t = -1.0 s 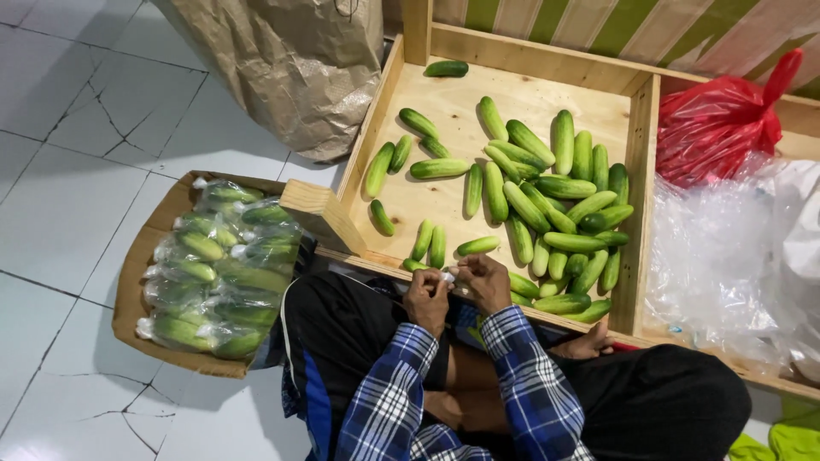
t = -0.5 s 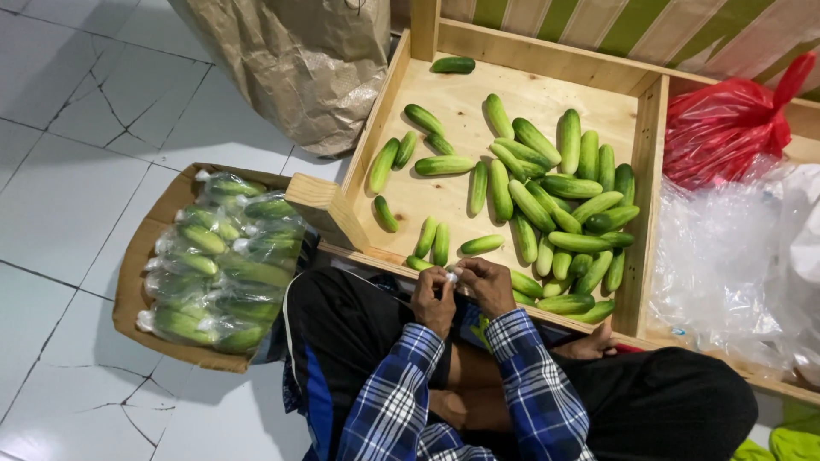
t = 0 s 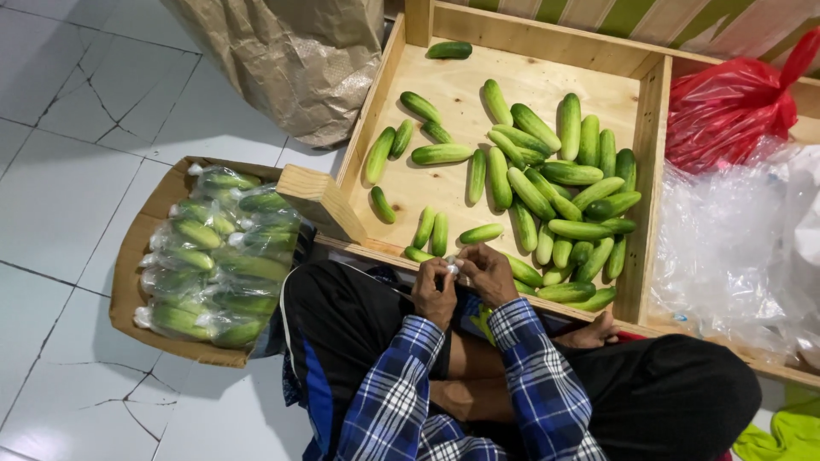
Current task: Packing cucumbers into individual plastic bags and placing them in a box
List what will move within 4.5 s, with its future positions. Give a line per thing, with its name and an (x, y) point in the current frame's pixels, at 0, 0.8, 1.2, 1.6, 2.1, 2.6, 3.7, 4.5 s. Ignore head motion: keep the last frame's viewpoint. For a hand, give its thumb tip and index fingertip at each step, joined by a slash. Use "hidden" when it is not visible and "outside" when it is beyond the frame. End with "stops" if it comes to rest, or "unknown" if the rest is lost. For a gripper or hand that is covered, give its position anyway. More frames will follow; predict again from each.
left hand: (453, 265)/(446, 274) (444, 265)/(442, 261) (442, 267)/(442, 260) (444, 267)/(443, 260) (450, 265)/(451, 259) (443, 262)/(445, 257) (437, 260)/(447, 260) (447, 269)/(444, 264)
right hand: (455, 259)/(458, 252) (448, 274)/(449, 257) (448, 271)/(448, 258) (451, 264)/(449, 260) (450, 267)/(452, 269) (449, 282)/(447, 263) (451, 275)/(452, 274) (452, 267)/(449, 259)

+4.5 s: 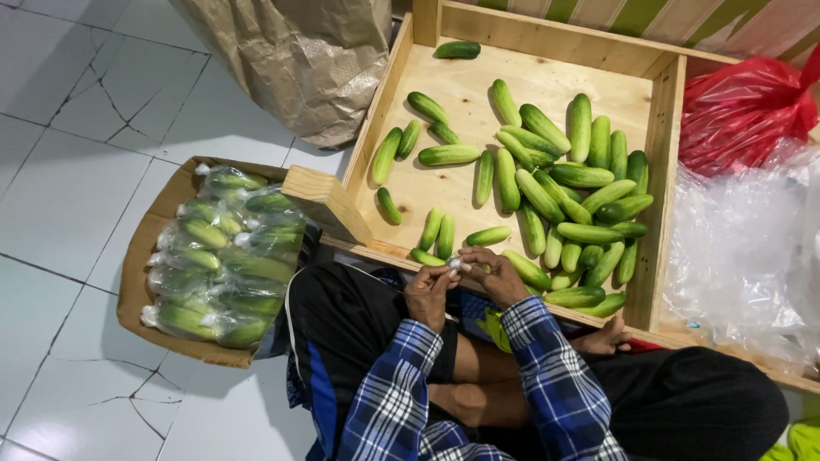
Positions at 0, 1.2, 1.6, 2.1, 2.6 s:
right hand: (458, 269)/(455, 261) (459, 260)/(454, 242) (456, 263)/(456, 262) (463, 256)/(461, 250) (463, 274)/(462, 242)

